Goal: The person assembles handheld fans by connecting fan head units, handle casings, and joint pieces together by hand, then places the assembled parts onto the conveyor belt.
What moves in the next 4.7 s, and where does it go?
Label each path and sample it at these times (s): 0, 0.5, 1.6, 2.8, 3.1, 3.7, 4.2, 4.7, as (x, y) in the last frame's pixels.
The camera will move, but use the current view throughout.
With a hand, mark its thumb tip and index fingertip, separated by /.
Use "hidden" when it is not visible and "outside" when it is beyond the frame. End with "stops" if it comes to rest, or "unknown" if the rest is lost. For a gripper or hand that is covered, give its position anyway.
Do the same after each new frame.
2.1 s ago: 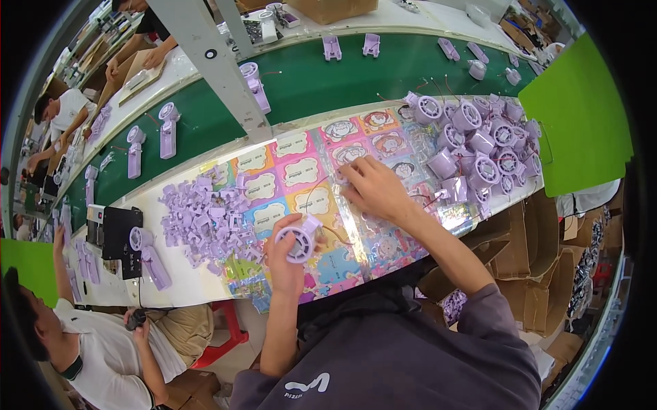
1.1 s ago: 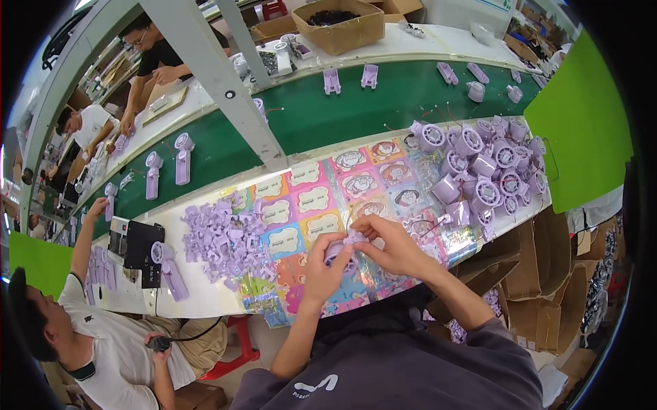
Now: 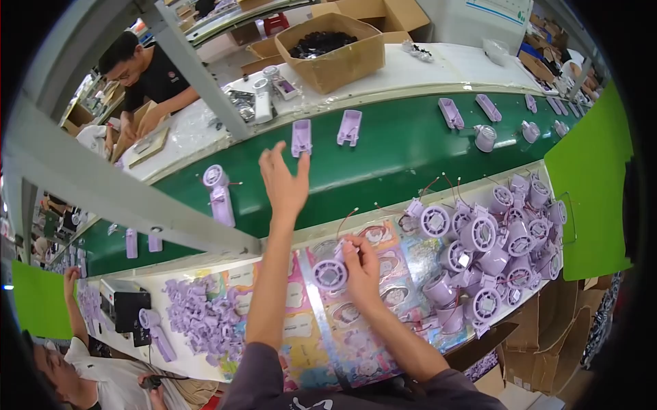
purple fan head: (330, 274) (340, 266) (377, 366) (338, 398) (335, 400) (339, 384) (351, 325) (291, 157)
purple handle casing: (301, 137) (333, 117) (320, 314) (304, 373) (301, 371) (304, 360) (306, 329) (286, 193)
small purple joint piece: (343, 251) (352, 242) hidden (318, 386) (318, 388) (321, 373) (325, 328) (289, 175)
left hand: (304, 155)/(286, 146) (334, 132)/(332, 122) (298, 306)/(321, 290) (316, 360)/(321, 331) (318, 356)/(320, 329) (318, 346)/(321, 322) (317, 300)/(320, 282) (286, 171)/(279, 175)
right hand: (344, 245)/(341, 241) (343, 245)/(339, 241) (377, 302)/(388, 295) (360, 365)/(331, 360) (358, 366)/(331, 361) (352, 361)/(329, 354) (366, 327)/(361, 313) (361, 320)/(362, 308)

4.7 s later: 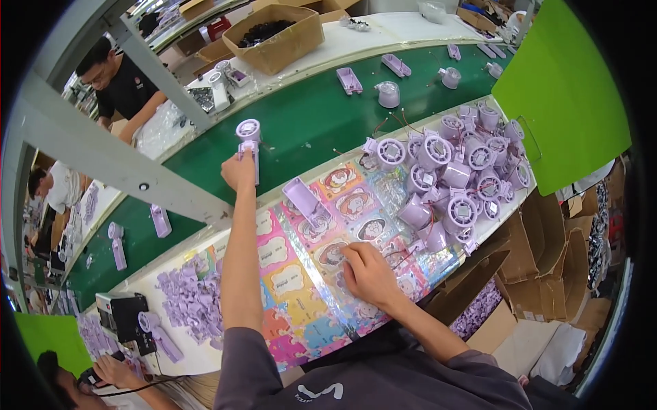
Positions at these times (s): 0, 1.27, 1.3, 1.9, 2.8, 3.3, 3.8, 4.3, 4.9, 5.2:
purple fan head: (247, 130) (222, 146) stops
purple handle casing: (249, 164) (220, 179) stops
purple handle casing: (302, 198) (325, 252) (327, 252) (329, 290) (304, 243) (263, 152) hidden hidden hidden hidden
purple fan head: (462, 210) (470, 217) (470, 218) (366, 278) (330, 205) (263, 127) (234, 141) stops
purple handle casing: (349, 80) (349, 80) (349, 80) (349, 80) (349, 80) (349, 80) (349, 80) (335, 77) (343, 72) (334, 65)
small purple joint piece: (248, 147) (221, 163) stops
left hand: (247, 148)/(241, 155) (304, 258)/(302, 230) (308, 260)/(307, 230) (338, 302)/(332, 268) (313, 234)/(308, 219) (259, 143)/(238, 134) (290, 107)/(304, 87) (286, 114)/(293, 105) (299, 111)/(295, 99) (303, 95)/(287, 89)
right hand: (347, 264)/(343, 250) (456, 218)/(473, 192) (459, 223)/(474, 193) (380, 290)/(352, 284) (373, 264)/(359, 250) (357, 273)/(354, 259) (354, 278)/(355, 266) stops

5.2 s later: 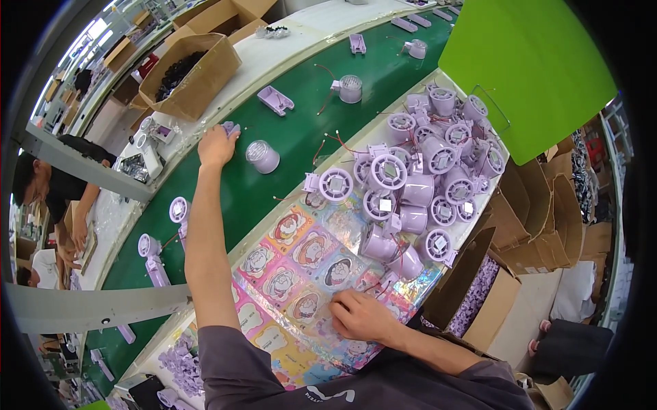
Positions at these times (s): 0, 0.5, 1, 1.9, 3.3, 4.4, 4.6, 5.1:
purple handle casing: (230, 129) (201, 139) (285, 326) (296, 381) (302, 378) (294, 377) (295, 377) (308, 381)
purple fan head: (436, 244) (436, 244) (436, 244) (389, 308) (328, 346) (313, 329) (313, 327) (313, 339)
left hand: (237, 131)/(220, 128) (210, 126)/(196, 137) (273, 282)/(254, 256) (306, 350)/(285, 332) (325, 359)/(306, 336) (306, 351)/(297, 331) (311, 353)/(297, 334) (314, 359)/(299, 334)
right hand: (337, 317)/(337, 309) (333, 317)/(334, 310) (355, 312)/(351, 311) (377, 315)/(391, 284) (347, 348)/(305, 341) (329, 335)/(285, 335) (329, 336)/(288, 337) (325, 350)/(289, 353)

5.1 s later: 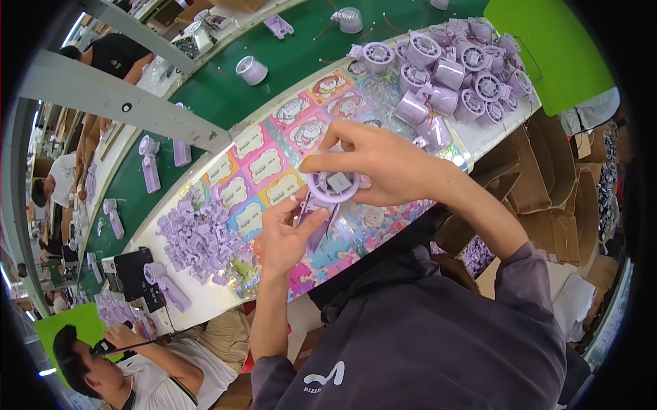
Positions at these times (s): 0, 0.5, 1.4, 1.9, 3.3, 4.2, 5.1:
purple handle casing: (317, 220) (287, 104) (221, 116) stops
purple fan head: (333, 179) (276, 69) (197, 110) stops
purple fan head: (251, 71) (251, 71) (225, 75) (294, 230) (296, 232) (290, 211) (306, 99)
purple handle casing: (278, 27) (278, 27) (278, 27) (278, 27) (278, 27) (278, 27) (241, 69)
small purple joint piece: hidden hidden hidden hidden (304, 204) (293, 188) (303, 90)
left hand: (326, 212)/(317, 183) (281, 79)/(281, 89) (235, 73)/(230, 70) (300, 216)/(293, 206) (299, 231)/(287, 206) (278, 194)/(279, 190) (227, 62)/(219, 53)
right hand: (343, 190)/(307, 168) (348, 181)/(339, 158) (346, 179)/(342, 162) (281, 181)/(268, 173) (308, 214)/(302, 197) (297, 194)/(292, 181) (283, 107)/(303, 95)

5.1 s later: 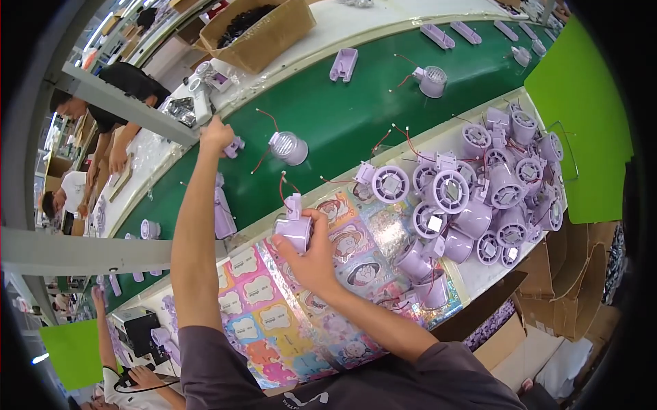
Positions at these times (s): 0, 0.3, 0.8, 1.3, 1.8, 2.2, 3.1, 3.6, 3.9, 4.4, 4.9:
purple fan head: (294, 232) (287, 238) (309, 226) (268, 262) (274, 261) (278, 157) (241, 146) stops
purple handle casing: (232, 146) (228, 138) (248, 187) (238, 266) (240, 270) (284, 208) (273, 173) stops
purple fan head: (291, 149) (291, 149) (291, 149) (291, 149) (291, 149) (291, 149) (229, 221) (278, 360) (272, 358) (265, 350) (275, 350)
small purple joint piece: hidden hidden hidden hidden hidden hidden hidden hidden (219, 309) (273, 342) (289, 338)
small purple joint piece: (294, 206) (286, 210) (304, 211) (248, 267) (254, 265) (283, 182) (258, 156) stops
left hand: (218, 132)/(210, 117) (212, 148)/(222, 131) (257, 203)/(235, 174) (247, 284)/(233, 250) (255, 278)/(246, 263) (277, 194)/(282, 198) (242, 221)/(240, 204) (294, 356)/(280, 340) (275, 348)/(266, 330) (250, 341)/(262, 318) (267, 338)/(269, 322)
right hand: (267, 240)/(293, 215) (263, 245)/(288, 219) (293, 237)/(314, 199) (275, 270)/(253, 248) (283, 267)/(250, 256) (305, 230)/(297, 209) (306, 228)/(304, 215) (241, 304)/(234, 295) (222, 310)/(223, 300) (284, 336)/(262, 337) (298, 346)/(282, 332)

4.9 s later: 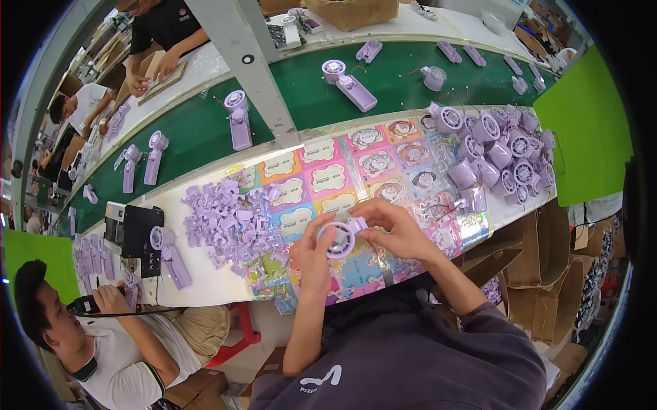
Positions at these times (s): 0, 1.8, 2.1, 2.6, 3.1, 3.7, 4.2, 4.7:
purple fan head: (336, 239) (367, 209) (392, 109) (412, 112) (407, 115) (390, 135) (376, 139) (371, 144)
purple handle casing: (369, 50) (369, 50) (369, 50) (335, 52) (345, 155) (348, 173) (328, 162) (323, 164)
small purple joint piece: (357, 223) (351, 193) (382, 104) (394, 119) (392, 117) (368, 142) (348, 153) (334, 158)
left hand: (328, 227)/(329, 215) (341, 196)/(341, 198) (352, 90)/(359, 98) (330, 66)/(318, 45) (347, 180)/(315, 156) (329, 190)/(340, 159) (323, 185)/(323, 146) (323, 186)/(318, 150)
right hand: (362, 236)/(354, 214) (358, 191)/(353, 185) (364, 122)/(373, 111) (372, 125)/(388, 120) (377, 133)/(397, 118) (374, 149)/(382, 122) (367, 161)/(357, 138) (359, 168)/(346, 145)

